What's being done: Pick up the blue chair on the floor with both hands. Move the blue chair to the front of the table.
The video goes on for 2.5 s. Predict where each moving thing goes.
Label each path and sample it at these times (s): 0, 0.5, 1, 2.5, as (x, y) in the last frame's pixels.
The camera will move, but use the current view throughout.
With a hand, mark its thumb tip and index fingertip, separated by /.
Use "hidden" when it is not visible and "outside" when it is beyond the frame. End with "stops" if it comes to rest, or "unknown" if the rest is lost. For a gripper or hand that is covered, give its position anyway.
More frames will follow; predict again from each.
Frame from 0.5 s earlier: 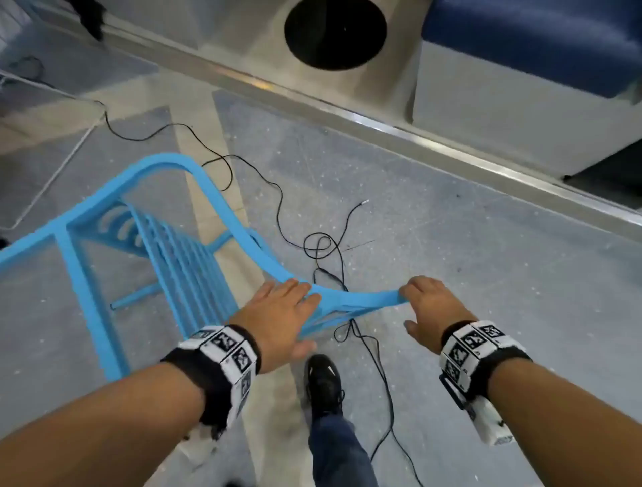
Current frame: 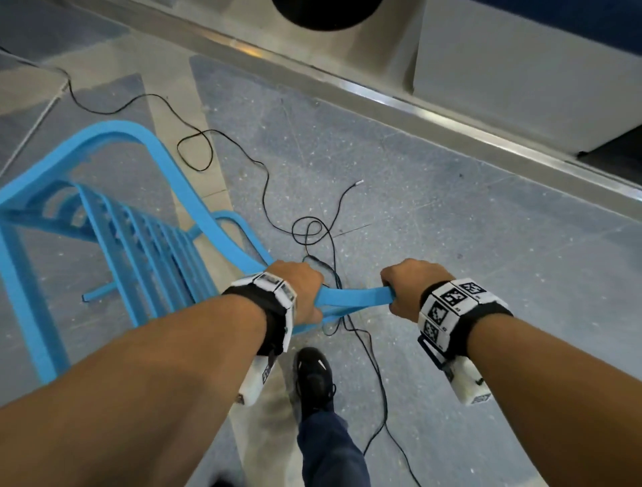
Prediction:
blue slatted plastic chair: (145, 256) outside outside outside
left hand: (321, 312)/(311, 293) (112, 390)/(94, 369) outside unknown
right hand: (394, 299)/(392, 291) (205, 386)/(213, 361) unknown

